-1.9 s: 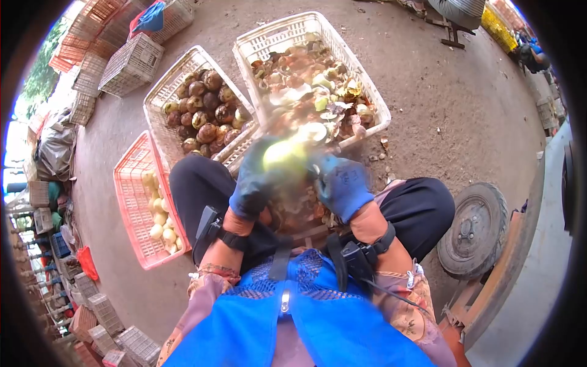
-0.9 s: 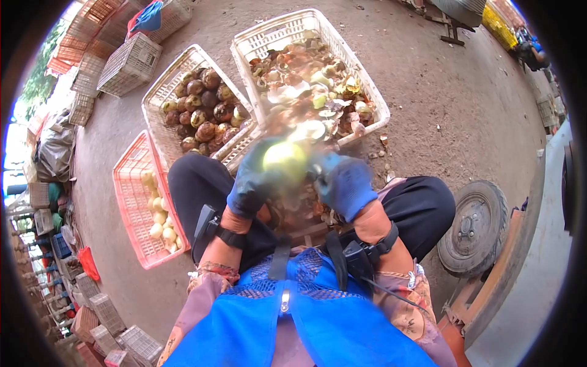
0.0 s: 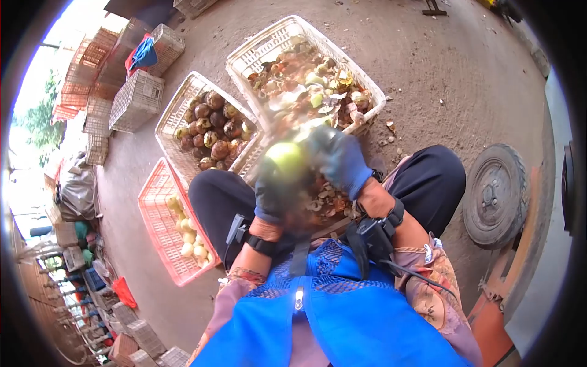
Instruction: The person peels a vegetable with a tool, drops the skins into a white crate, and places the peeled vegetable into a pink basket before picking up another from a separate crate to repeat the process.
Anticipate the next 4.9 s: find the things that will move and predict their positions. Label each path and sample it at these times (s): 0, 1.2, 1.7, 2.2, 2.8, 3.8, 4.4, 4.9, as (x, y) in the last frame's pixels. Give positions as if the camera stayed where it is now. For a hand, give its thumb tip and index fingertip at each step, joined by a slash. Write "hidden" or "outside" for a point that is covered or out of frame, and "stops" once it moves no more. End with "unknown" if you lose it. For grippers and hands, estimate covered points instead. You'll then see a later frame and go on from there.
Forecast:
pale green onion: (285, 161) (267, 166) (273, 171) (280, 178) (279, 178) (274, 167) (275, 169) (275, 172)
small paring knife: hidden (306, 160) (326, 189) (304, 190) hidden (297, 179) (295, 180) hidden
left hand: (281, 169)/(288, 151) (254, 171)/(271, 155) (278, 182)/(279, 162) (285, 184)/(281, 165) (286, 189)/(275, 164) (290, 173)/(285, 162) (259, 170)/(280, 159) (261, 171)/(280, 159)
right hand: (315, 144)/(315, 138) (315, 168)/(305, 159) (327, 211)/(327, 196) (306, 192)/(306, 180) (315, 169)/(310, 152) (293, 180)/(285, 157) (308, 185)/(295, 166) (300, 162)/(303, 151)

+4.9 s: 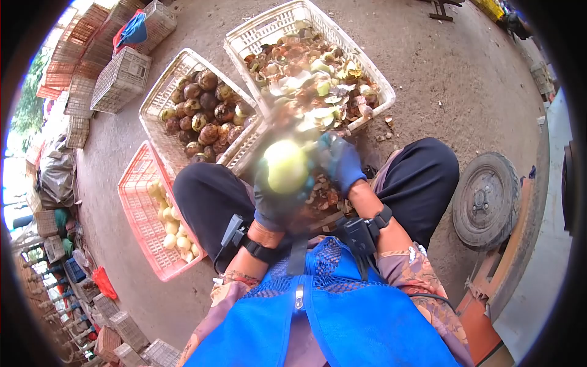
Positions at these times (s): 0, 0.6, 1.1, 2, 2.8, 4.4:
pale green onion: (284, 165) (286, 152) (281, 153) (280, 153) (270, 161) (157, 184)
small paring knife: hidden hidden (306, 167) (307, 169) (315, 146) (363, 116)
left hand: (268, 162)/(291, 151) (291, 162)/(287, 138) (296, 167)/(288, 151) (295, 165)/(288, 147) (253, 167)/(273, 147) (148, 202)/(160, 171)
right hand: (308, 154)/(311, 143) (307, 165)/(303, 149) (310, 170)/(307, 152) (316, 176)/(302, 157) (328, 154)/(326, 143) (363, 141)/(360, 126)

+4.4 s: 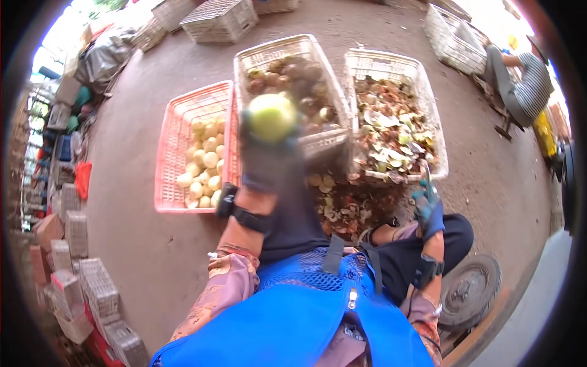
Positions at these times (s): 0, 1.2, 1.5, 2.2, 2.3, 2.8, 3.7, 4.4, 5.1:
brown-skinned onion: hidden hidden (309, 64) (345, 131) (354, 124) (353, 173) (365, 173) (364, 170) (368, 167)
small paring knife: (427, 174) (402, 134) (400, 139) (379, 154) (386, 157) (377, 199) (364, 200) hidden hidden
left hand: (253, 124)/(279, 110) (316, 76)/(304, 59) (320, 73)/(313, 63) (329, 109)/(347, 112) (336, 96)/(355, 103) (343, 147)/(362, 151) (359, 161)/(368, 162) (362, 161)/(366, 159) (369, 164)/(366, 159)
right hand: (418, 192)/(419, 181) (400, 147)/(402, 134) (400, 154)/(400, 143) (387, 165)/(385, 150) (392, 171)/(391, 154) (384, 214)/(385, 197) (369, 210)/(372, 204) (363, 194)/(365, 193) (369, 190)/(374, 187)

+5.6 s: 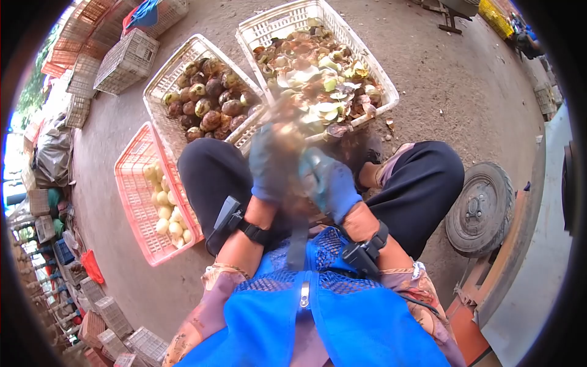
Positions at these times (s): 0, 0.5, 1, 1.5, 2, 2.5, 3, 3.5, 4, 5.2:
brown-skinned onion: (287, 139) (289, 140) (289, 137) (292, 137) (296, 134) (298, 128) (300, 123) (305, 135) (289, 123) (291, 125)
small paring knife: hidden hidden hidden hidden hidden hidden hidden (338, 114) (354, 98) (309, 148)
left hand: (278, 138)/(280, 129) (288, 141)/(285, 131) (295, 130)/(297, 124) (276, 132)/(288, 129) (295, 125)/(294, 122) (281, 121)/(295, 117) (315, 135)/(308, 117) (311, 138)/(308, 116) (312, 133)/(305, 114) (277, 115)/(292, 112)
right hand: (306, 163)/(309, 161) (309, 161)/(312, 160) (316, 160)/(314, 146) (312, 163)/(311, 151) (315, 152)/(318, 145) (320, 154)/(320, 149) (329, 121)/(327, 121) (311, 138)/(315, 125) (339, 117)/(336, 114) (319, 159)/(317, 151)

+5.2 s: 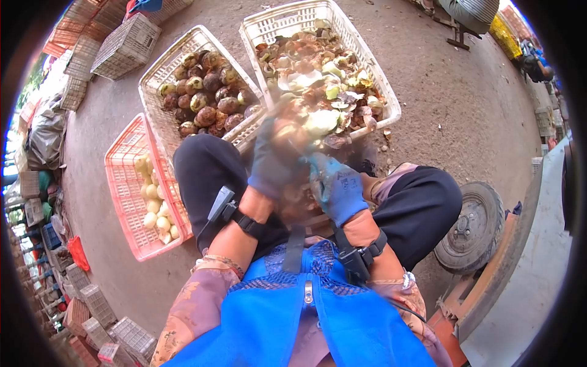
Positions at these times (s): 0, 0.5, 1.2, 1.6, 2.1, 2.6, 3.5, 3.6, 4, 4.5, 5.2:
brown-skinned onion: (290, 136) (293, 140) (296, 139) (297, 137) (305, 131) (301, 135) (305, 135) (302, 136) (306, 134) (298, 134) (302, 141)
small paring knife: (305, 160) hidden hidden hidden (345, 128) (342, 123) (338, 114) (326, 124) (333, 123) (341, 122) hidden
left hand: (276, 124)/(292, 122) (281, 121)/(295, 128) (278, 127)/(293, 126) (280, 125)/(292, 124) (303, 130)/(309, 120) (298, 143)/(304, 135) (291, 134)/(301, 124) (319, 156)/(321, 141) (309, 157)/(310, 151) (304, 150)/(291, 130) (306, 158)/(294, 132)
right hand: (315, 172)/(314, 164) (317, 162)/(320, 158) (318, 162)/(319, 156) (314, 157)/(316, 151) (321, 141)/(318, 138) (323, 158)/(324, 146) (326, 137)/(320, 140) (320, 142)/(319, 147) (321, 141)/(325, 145) (340, 139)/(338, 124) (312, 160)/(313, 162)

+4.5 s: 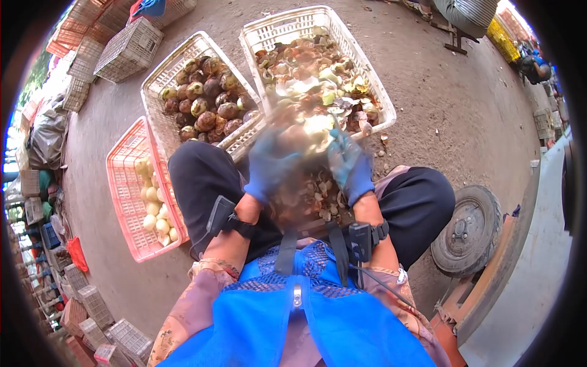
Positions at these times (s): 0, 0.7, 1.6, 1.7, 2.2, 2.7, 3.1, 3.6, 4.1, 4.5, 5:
small paring knife: (336, 127) hidden hidden hidden hidden hidden (326, 141) hidden hidden hidden hidden
left hand: (299, 153)/(287, 134) (301, 162)/(290, 137) (296, 154)/(284, 151) (297, 154)/(284, 151) (298, 151)/(286, 150) (300, 149)/(286, 147) (302, 154)/(288, 150) (293, 162)/(287, 136) (296, 147)/(286, 116) (296, 167)/(294, 138) (301, 169)/(296, 141)
right hand: (334, 143)/(333, 129) (307, 163)/(308, 166) (320, 175)/(324, 172) (315, 175)/(319, 171) (316, 179)/(322, 173) (317, 175)/(322, 168) (323, 156)/(325, 158) (316, 134)/(322, 132) (313, 144)/(311, 130) (304, 158)/(306, 156) (317, 158)/(314, 157)

